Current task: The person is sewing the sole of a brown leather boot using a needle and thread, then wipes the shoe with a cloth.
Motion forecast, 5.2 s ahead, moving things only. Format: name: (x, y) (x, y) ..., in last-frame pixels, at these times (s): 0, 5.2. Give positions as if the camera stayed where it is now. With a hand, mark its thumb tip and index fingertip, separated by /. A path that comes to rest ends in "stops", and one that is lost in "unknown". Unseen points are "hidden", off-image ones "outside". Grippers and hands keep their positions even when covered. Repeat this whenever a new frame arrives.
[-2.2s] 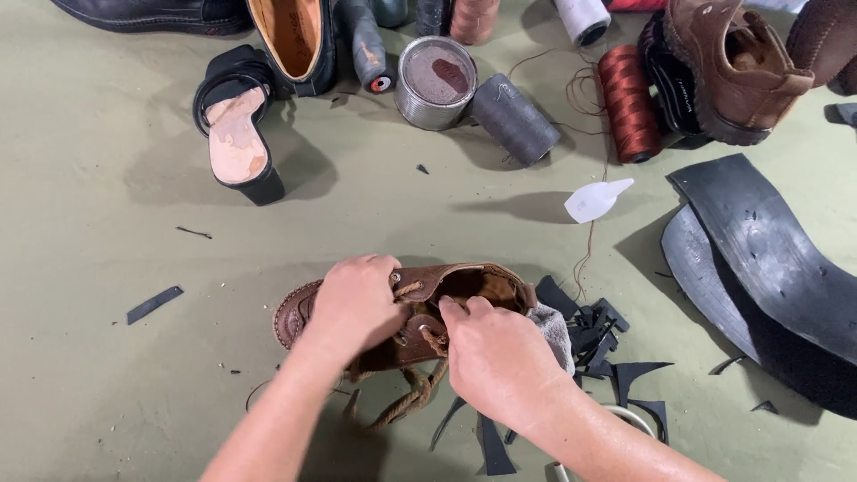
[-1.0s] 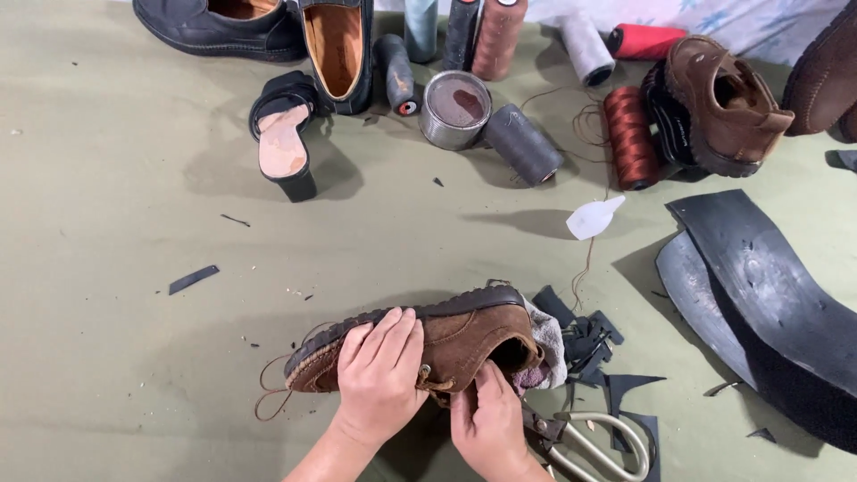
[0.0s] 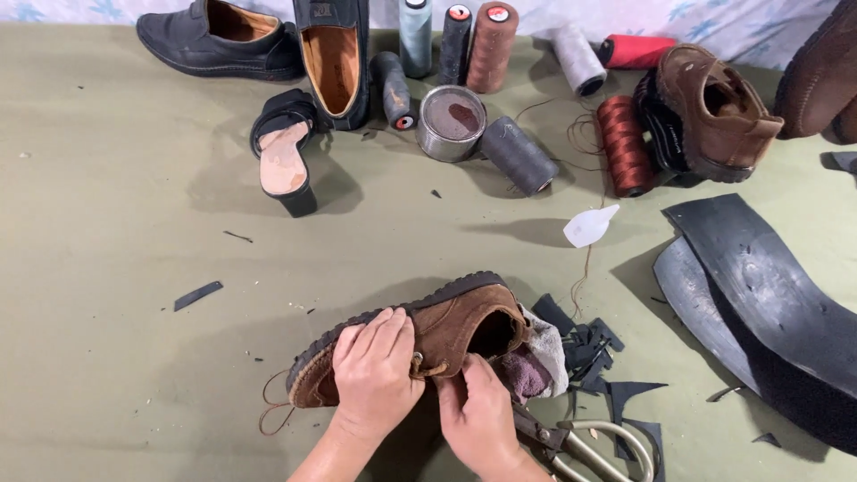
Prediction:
brown leather lace-up boot: (415, 343) (454, 421)
left hand: (394, 348)/(408, 323) outside/(385, 454)
right hand: (444, 376)/(445, 365) (489, 433)/(495, 413)

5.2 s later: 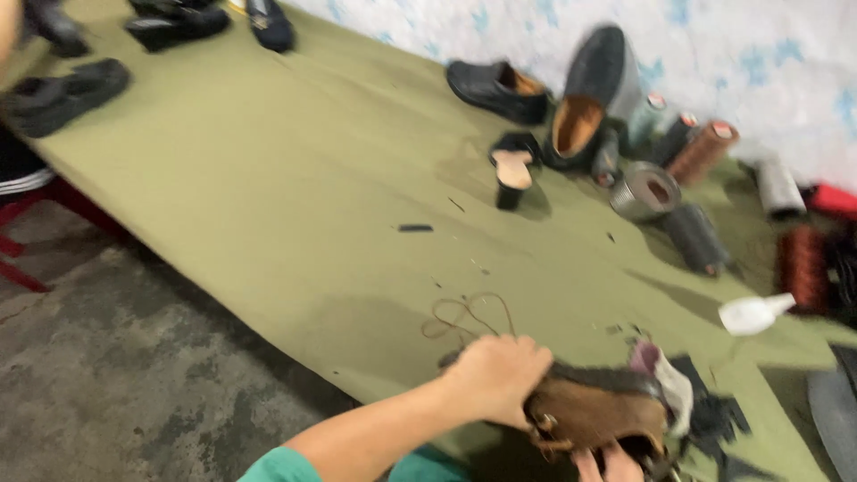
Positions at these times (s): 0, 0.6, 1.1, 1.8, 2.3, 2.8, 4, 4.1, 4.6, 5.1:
brown leather lace-up boot: (569, 402) (547, 420) (557, 421) (555, 416) (559, 405) (560, 407) (561, 387) stops
left hand: (546, 428)/(531, 372) (521, 444)/(521, 374) (527, 434)/(510, 388) (521, 429)/(509, 380) (521, 429)/(505, 377) (517, 429)/(508, 374) (540, 417)/(553, 356) (536, 422)/(550, 360) (537, 414)/(551, 360) (531, 420)/(548, 362)
right hand: (578, 447)/(587, 437) (570, 469)/(569, 449) (575, 466)/outside (556, 463)/(552, 473) (567, 444)/(562, 477) (568, 447)/(556, 458) (579, 430)/(577, 435) (583, 428)/(573, 429) (582, 445)/(579, 434) (587, 428)/(577, 455)

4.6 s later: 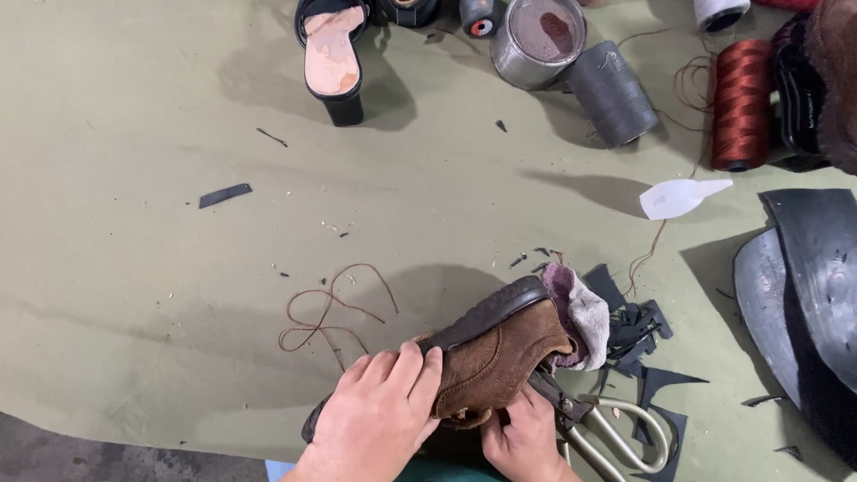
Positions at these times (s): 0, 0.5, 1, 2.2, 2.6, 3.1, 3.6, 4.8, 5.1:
brown leather lace-up boot: (455, 364) (453, 367) (452, 375) (451, 396) (455, 387) (453, 371) (444, 347) (444, 339) (444, 338)
wooden-handled sewing awl: hidden hidden hidden hidden hidden (507, 457) (520, 429) (535, 423) outside
left hand: (433, 407)/(432, 350) (429, 413)/(431, 351) (430, 421)/(433, 358) (446, 433)/(442, 381) (443, 417)/(435, 380) (446, 367)/(434, 332) (428, 320)/(447, 309) (429, 316)/(448, 305) (442, 316)/(455, 300)
right hand: (494, 405)/(488, 394) (491, 404)/(487, 427) (492, 413)/(479, 415) (497, 449)/(492, 436) (500, 423)/(513, 435) (502, 408)/(500, 365) (504, 394)/(496, 347) (514, 410)/(498, 360) (598, 454)/(576, 397)

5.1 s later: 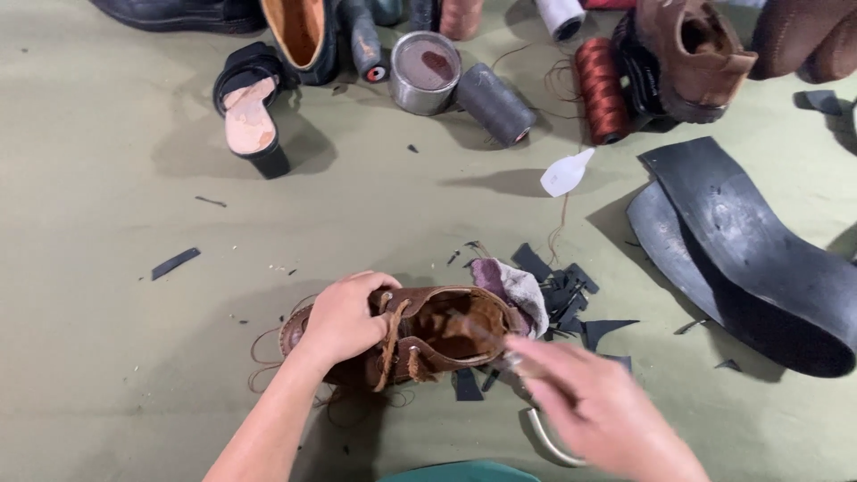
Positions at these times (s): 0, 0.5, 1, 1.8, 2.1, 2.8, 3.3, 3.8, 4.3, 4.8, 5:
brown leather lace-up boot: (398, 332) (370, 316) (366, 328) (366, 329) (378, 320) (362, 357) (366, 315) (382, 305) (371, 315) (385, 320) (382, 321)
wooden-handled sewing awl: (522, 366) (619, 302) (649, 272) (649, 272) (649, 272) (636, 266) (646, 272) stops
grey and purple cloth: (513, 292) (513, 292) (506, 296) (478, 304) (510, 312) (510, 312) (510, 312) (555, 277) (417, 292) (319, 233) (320, 235)
left hand: (390, 313)/(401, 297) (365, 296)/(386, 278) (367, 325)/(368, 304) (328, 310)/(369, 298) (349, 301)/(379, 290) (364, 378)/(378, 377) (379, 291)/(371, 281) (372, 279)/(399, 284) (387, 342)/(384, 305) (380, 326)/(362, 289) (370, 300)/(362, 285)
right hand: (532, 384)/(505, 342) (603, 300)/(615, 277) (521, 294)/(521, 291) (487, 319)/(498, 325) (571, 300)/(583, 287) (631, 269)/(648, 255) (515, 302)/(522, 265) (572, 263)/(569, 259) (419, 323)/(426, 324) (334, 262)/(341, 245) (334, 246)/(351, 250)

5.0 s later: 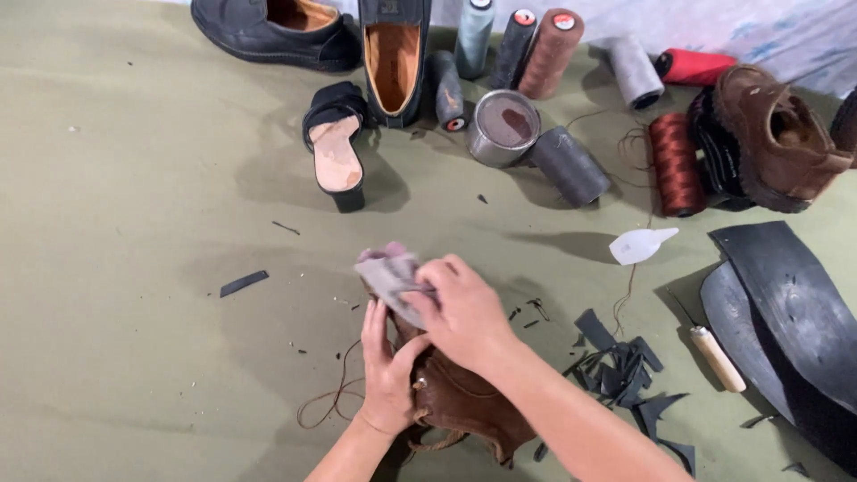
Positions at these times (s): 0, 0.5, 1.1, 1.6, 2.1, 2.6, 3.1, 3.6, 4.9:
brown leather lace-up boot: (445, 375) (448, 369) (452, 363) (462, 366) (469, 367) (468, 305) (463, 305) (454, 324) (433, 305)
wooden-handled sewing awl: (715, 357) (715, 357) (715, 357) (715, 357) (715, 357) (715, 357) (718, 355) (705, 350) (522, 338)
grey and purple cloth: (394, 278) (474, 337) (546, 353) (588, 361) (586, 361) (587, 365) (605, 375) stops
left hand: (434, 351)/(428, 334) (435, 361)/(431, 332) (441, 386)/(420, 322) (420, 359)/(448, 354) (470, 381)/(473, 350) (476, 281)/(488, 293) (463, 283)/(464, 291) (432, 301)/(444, 314) (431, 286)/(433, 260)
right hand: (408, 293)/(422, 298) (483, 340)/(510, 345) (551, 358)/(562, 365) (594, 384)/(605, 367) (588, 391)/(601, 365) (593, 389)/(602, 364) (687, 351)/(720, 341) (703, 360)/(715, 341) (528, 348)/(517, 316)

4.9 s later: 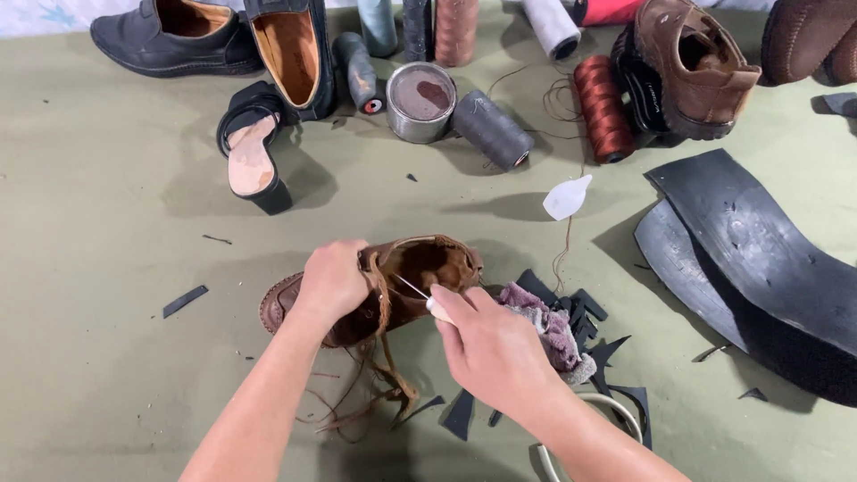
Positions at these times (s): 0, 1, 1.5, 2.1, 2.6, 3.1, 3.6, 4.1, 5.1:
brown leather lace-up boot: (372, 292) (377, 326) (377, 328) (378, 329) (377, 332) (377, 331) (378, 332) (378, 332) (387, 353)
wooden-handled sewing awl: (441, 311) (425, 340) (426, 340) (430, 343) (428, 353) (434, 352) (446, 349) (451, 354) (455, 396)
left hand: (365, 274)/(368, 247) (365, 316)/(370, 290) (370, 314)/(374, 295) (374, 316)/(374, 296) (370, 325)/(376, 298) (369, 326)/(379, 300) (377, 318)/(381, 302) (371, 325)/(379, 299) (384, 333)/(395, 326)
right hand: (446, 319)/(436, 290) (443, 357)/(429, 317) (441, 357)/(427, 319) (436, 371)/(422, 325) (435, 393)/(417, 340) (448, 364)/(426, 328) (457, 346)/(435, 325) (445, 367)/(442, 337) (453, 408)/(452, 376)

